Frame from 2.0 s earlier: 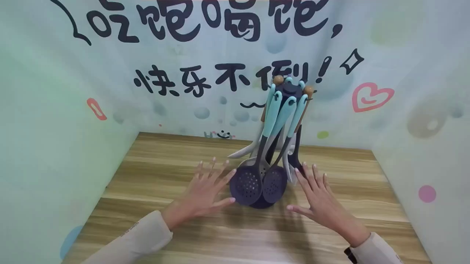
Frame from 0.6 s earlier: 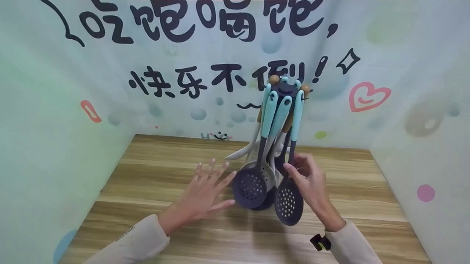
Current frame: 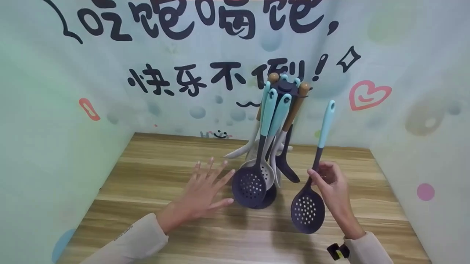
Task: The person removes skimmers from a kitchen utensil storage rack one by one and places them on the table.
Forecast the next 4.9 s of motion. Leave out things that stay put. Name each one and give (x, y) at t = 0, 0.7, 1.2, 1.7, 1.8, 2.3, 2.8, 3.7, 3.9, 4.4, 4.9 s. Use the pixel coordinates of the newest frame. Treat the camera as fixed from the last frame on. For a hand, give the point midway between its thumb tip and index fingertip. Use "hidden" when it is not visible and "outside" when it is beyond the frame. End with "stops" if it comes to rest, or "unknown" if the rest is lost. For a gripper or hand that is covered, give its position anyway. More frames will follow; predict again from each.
dark skimmer with teal handle: (315, 169) (301, 182) (293, 188) (289, 189) (288, 188) (286, 185) stops
right hand: (311, 163) (300, 174) (294, 180) (290, 185) (290, 185) (299, 160) (283, 140) (267, 125) (267, 126) (260, 132) (260, 133)

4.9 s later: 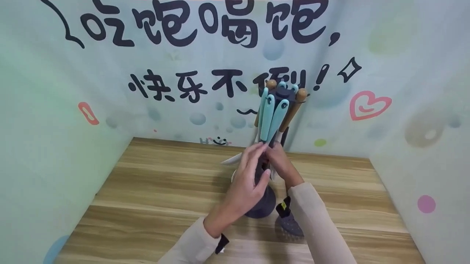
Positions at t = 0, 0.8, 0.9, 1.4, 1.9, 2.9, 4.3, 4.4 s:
white skimmer with teal handle: (270, 141) (270, 141) (270, 141) (262, 154) (263, 153) (274, 159) (220, 180) (218, 177)
dark skimmer with teal handle: (261, 150) (253, 151) (251, 151) (250, 150) (260, 151) stops
left hand: (267, 151) (255, 142) (253, 140) (259, 143) (266, 146) (272, 151) (219, 167) (218, 165)

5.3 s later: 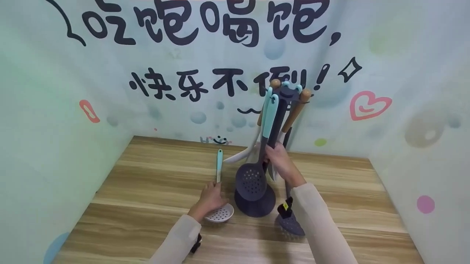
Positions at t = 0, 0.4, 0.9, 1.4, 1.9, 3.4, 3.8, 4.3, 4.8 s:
dark skimmer with teal handle: (263, 149) (263, 149) (263, 149) (263, 149) (263, 149) (258, 153) (256, 153) (242, 154) (209, 154)
left hand: (223, 185) (225, 185) (224, 183) (222, 162) (256, 149) (258, 148) (255, 148) (243, 148) (212, 147)

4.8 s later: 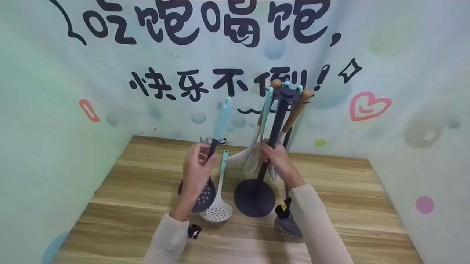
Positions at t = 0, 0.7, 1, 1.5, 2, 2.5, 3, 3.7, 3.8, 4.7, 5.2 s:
dark skimmer with teal handle: (210, 154) (189, 164) (190, 167) (191, 174) (195, 178) stops
left hand: (212, 147) (189, 153) (189, 157) (195, 166) (200, 175) (203, 178) (206, 179) (226, 149) (231, 147) (258, 131) (256, 133)

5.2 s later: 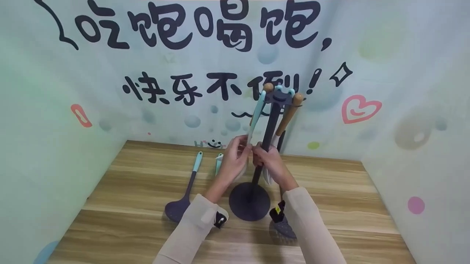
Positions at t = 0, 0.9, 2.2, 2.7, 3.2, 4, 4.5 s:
white skimmer with teal handle: (250, 136) (251, 146) (178, 152) (154, 168) (156, 179) (162, 185) (166, 185)
left hand: (249, 136) (250, 146) (179, 146) (155, 161) (156, 173) (165, 183) (169, 181)

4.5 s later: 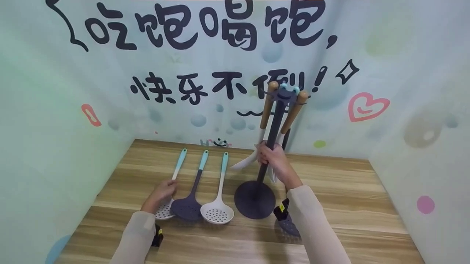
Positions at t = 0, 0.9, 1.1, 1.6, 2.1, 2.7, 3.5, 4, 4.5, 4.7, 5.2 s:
white skimmer with wooden handle: (261, 136) (261, 136) (261, 136) (261, 135) (253, 137) (247, 135) (196, 138) (150, 141) (133, 157) (133, 162) (138, 169)
left hand: (176, 179) (233, 134) (248, 124) (262, 121) (256, 129) (251, 126) (199, 126) (153, 130) (135, 146) (135, 150) (140, 166)

